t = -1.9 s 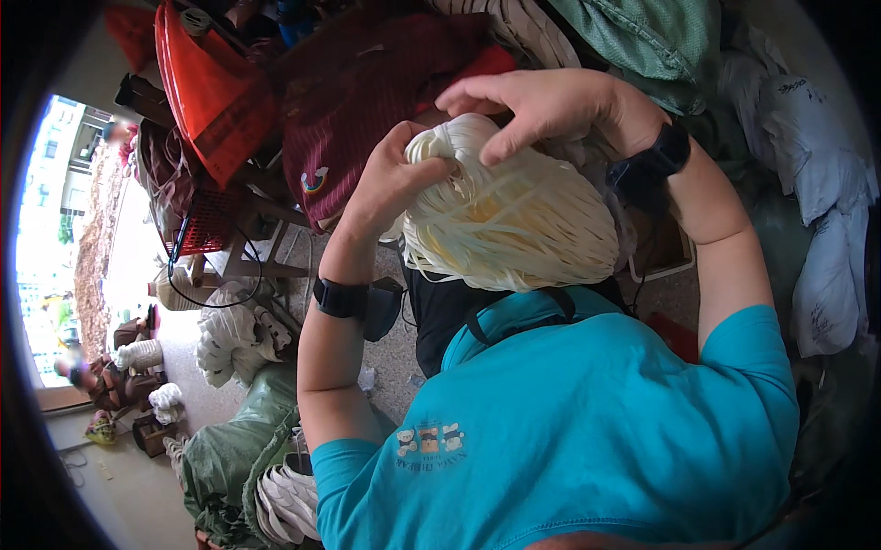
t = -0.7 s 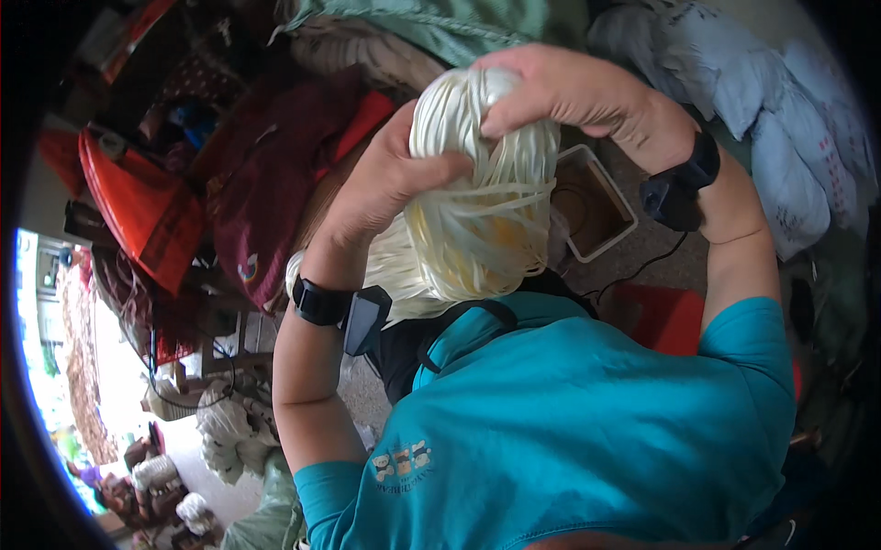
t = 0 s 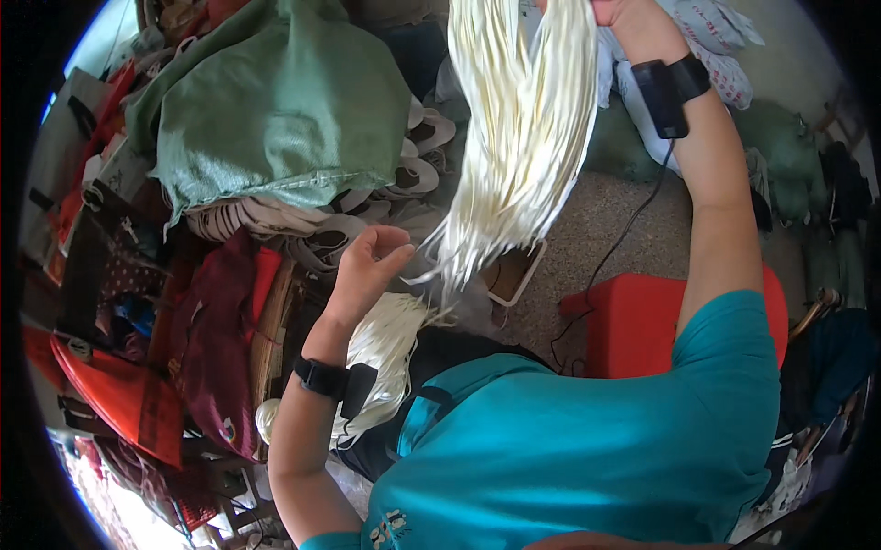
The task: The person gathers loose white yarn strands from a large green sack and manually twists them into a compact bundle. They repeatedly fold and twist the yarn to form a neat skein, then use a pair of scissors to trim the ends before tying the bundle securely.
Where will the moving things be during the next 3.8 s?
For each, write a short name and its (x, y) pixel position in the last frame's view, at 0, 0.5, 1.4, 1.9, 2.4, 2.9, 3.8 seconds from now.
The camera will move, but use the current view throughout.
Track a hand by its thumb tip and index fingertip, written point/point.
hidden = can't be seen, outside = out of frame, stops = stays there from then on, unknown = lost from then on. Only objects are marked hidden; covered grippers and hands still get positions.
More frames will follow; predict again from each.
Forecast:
loose cream-white yarn bundle: (520, 117) (508, 147) (426, 212) (436, 226) (417, 240) (427, 241) (435, 242)
left hand: (406, 250)/(403, 240) (409, 182)/(389, 152) (415, 232)/(394, 178) (407, 214)/(381, 212) (385, 218)/(379, 221) (284, 211)/(286, 221) (440, 239)/(383, 164)
right hand: outside (481, 99)/(472, 98) (437, 201)/(406, 198) (424, 195)/(394, 187) (401, 205)/(376, 196) (439, 208)/(382, 188) (428, 208)/(384, 199)

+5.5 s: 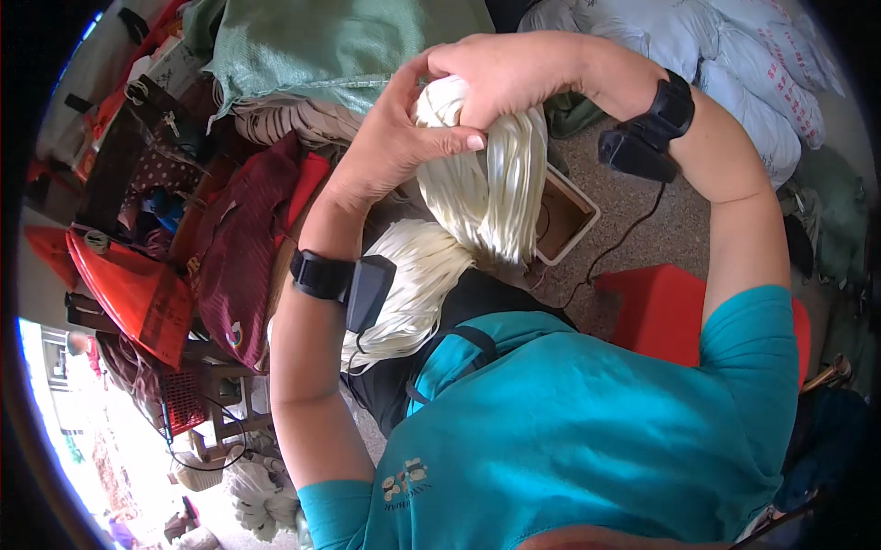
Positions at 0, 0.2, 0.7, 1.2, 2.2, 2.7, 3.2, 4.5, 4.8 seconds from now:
loose cream-white yarn bundle: (479, 172) (470, 176) (458, 80) (482, 55) outside (634, 35) (611, 66) (429, 167) (417, 185)
left hand: (486, 144)/(454, 62) (462, 148)/(454, 102) (412, 145)/(410, 121) (435, 153)/(427, 121) (452, 190)/(429, 170) (432, 166)/(429, 145) (357, 145)/(365, 140) (411, 129)/(367, 83) (384, 138)/(357, 105)
right hand: (474, 134)/(442, 99) (485, 129)/(450, 93) (522, 58)/(531, 33) outside unknown

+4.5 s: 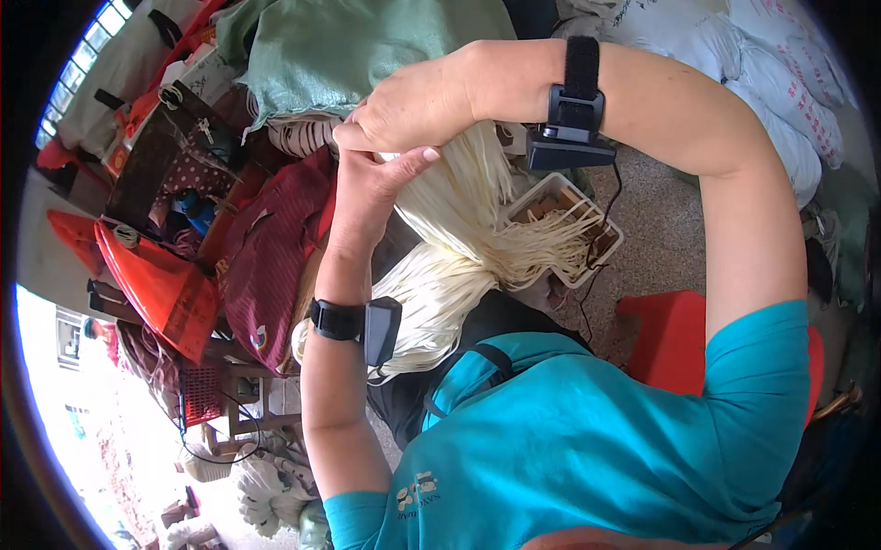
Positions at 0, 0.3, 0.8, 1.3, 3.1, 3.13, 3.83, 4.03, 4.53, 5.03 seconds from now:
loose cream-white yarn bundle: (454, 192) (443, 209) (407, 252) (385, 287) (376, 387) (377, 387) (394, 389) stops
knotted cream-white yarn bundle: (424, 300) (424, 300) (424, 300) (424, 300) (369, 333) (370, 332) (354, 350) (348, 357) (364, 352) (361, 357)
left hand: (438, 156)/(397, 109) (412, 163)/(387, 129) (374, 224)/(388, 193) (312, 291)/(405, 214) (308, 367)/(314, 361) (307, 367)/(314, 360) (332, 373)/(336, 366) (328, 375)/(334, 362) (325, 368)/(335, 357) (329, 368)/(339, 354)
right hand: (386, 145)/(369, 133) (376, 155)/(358, 143) (344, 190)/(332, 188) (336, 235)/(314, 239) (334, 320)/(332, 319) (336, 320)/(333, 315) (388, 363)/(361, 364) (362, 349)/(348, 347) (342, 340)/(338, 338) (353, 343)/(348, 339)

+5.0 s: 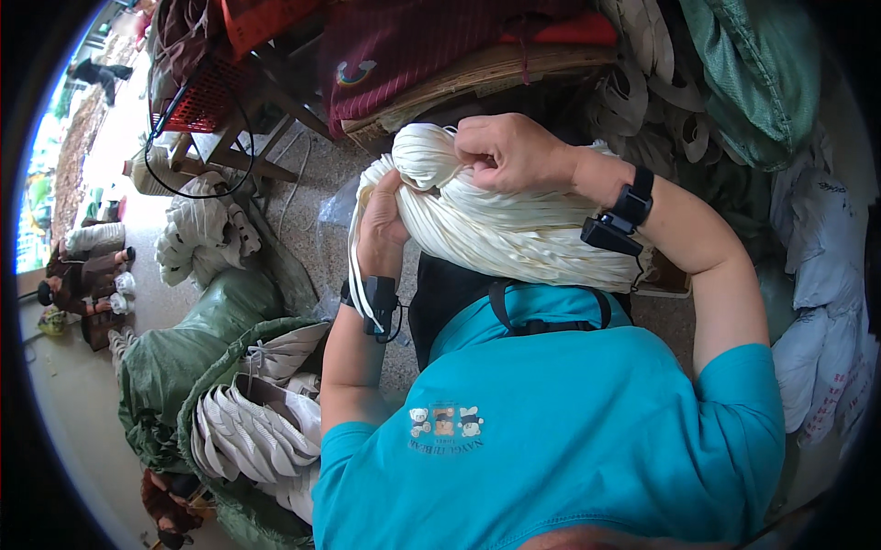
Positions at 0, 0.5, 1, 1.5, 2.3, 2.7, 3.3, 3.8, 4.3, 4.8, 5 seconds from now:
loose cream-white yarn bundle: (454, 236) (458, 240) (475, 237) (447, 226) (490, 217) (487, 218) (489, 153) (492, 140) (484, 158) stops
knotted cream-white yarn bundle: (475, 192) (475, 194) (480, 192) (492, 154) (568, 133) (569, 141) (578, 154) (576, 158) (579, 172) (591, 180) (592, 177)
left hand: (399, 161)/(419, 155) (403, 167)/(425, 156) (405, 160)/(426, 153) (380, 168)/(380, 158) (467, 134)/(467, 125) (477, 140)/(478, 132) (542, 129)/(531, 96) (550, 128)/(547, 110) (541, 170)/(539, 135) (548, 167)/(546, 156) (547, 161)/(545, 160)
right hand: (479, 170)/(480, 161) (462, 173)/(457, 163) (467, 184)/(466, 166) (467, 119)/(449, 111) (585, 50)/(522, 59) (574, 60)/(519, 64) (552, 98)/(510, 100) (554, 112)/(532, 118) (565, 108)/(549, 117) (607, 125)/(577, 138) (603, 114)/(576, 133)

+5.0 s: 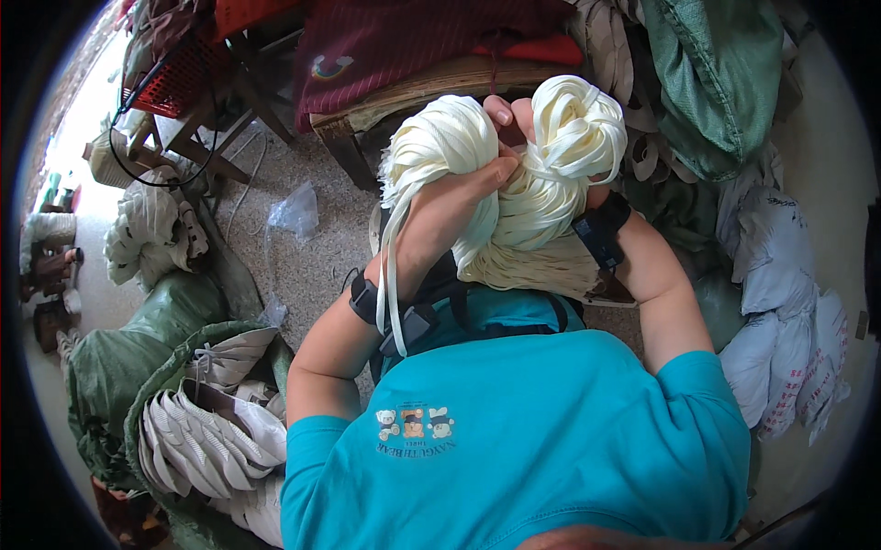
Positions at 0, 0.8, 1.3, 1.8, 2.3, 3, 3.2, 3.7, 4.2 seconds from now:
loose cream-white yarn bundle: (452, 159) (434, 226) (414, 225) (428, 247) (434, 245) stops
knotted cream-white yarn bundle: (556, 179) (502, 131) (512, 161) (492, 155) (456, 181) (458, 183) (455, 182) (460, 173) (453, 182)
left hand: (514, 162)/(512, 162) (409, 162)/(403, 137) (360, 162)/(360, 150) (405, 185)/(399, 167) (402, 187)/(397, 171) (400, 188)/(395, 174) (400, 187)/(395, 173) (400, 187)/(394, 171) (396, 177)/(394, 167)
right hand: (572, 120)/(544, 137) (546, 46)/(525, 53) (442, 186)/(437, 146) (478, 208)/(478, 203) (463, 182)/(460, 174) (463, 162)/(458, 158) (470, 164)/(465, 157) (490, 193)/(486, 186) (471, 171)/(463, 163)

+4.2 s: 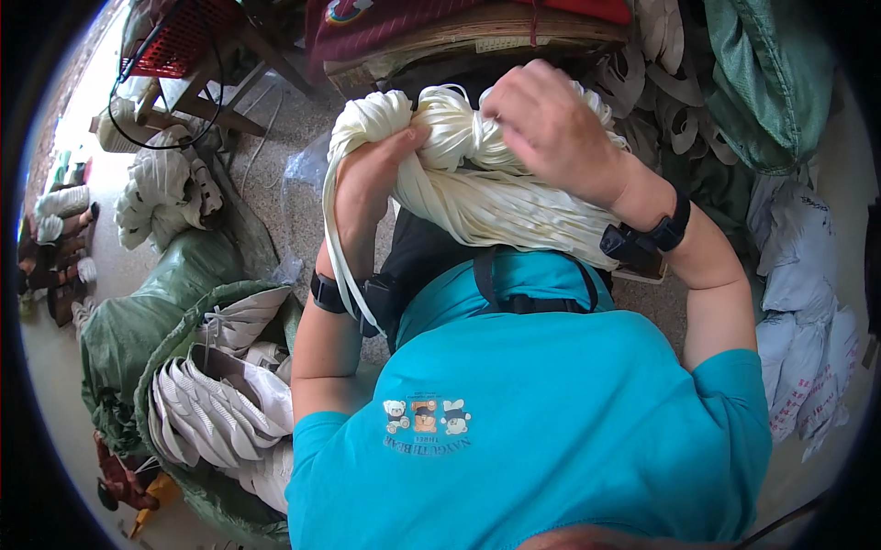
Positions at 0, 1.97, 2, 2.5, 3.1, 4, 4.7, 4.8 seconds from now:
loose cream-white yarn bundle: (461, 203) (451, 195) (451, 194) (436, 192) (437, 191) (433, 191) (462, 204) (468, 208)
knotted cream-white yarn bundle: (485, 137) (485, 119) (486, 118) (507, 122) (510, 122) (516, 122) (514, 142) (516, 140)
right hand: (505, 126)/(497, 117) (491, 148)/(489, 140) (492, 148)/(490, 139) (488, 199)/(482, 190) (486, 190)/(477, 179) (480, 220)/(469, 210) (486, 104)/(471, 94) (485, 90)/(466, 83)

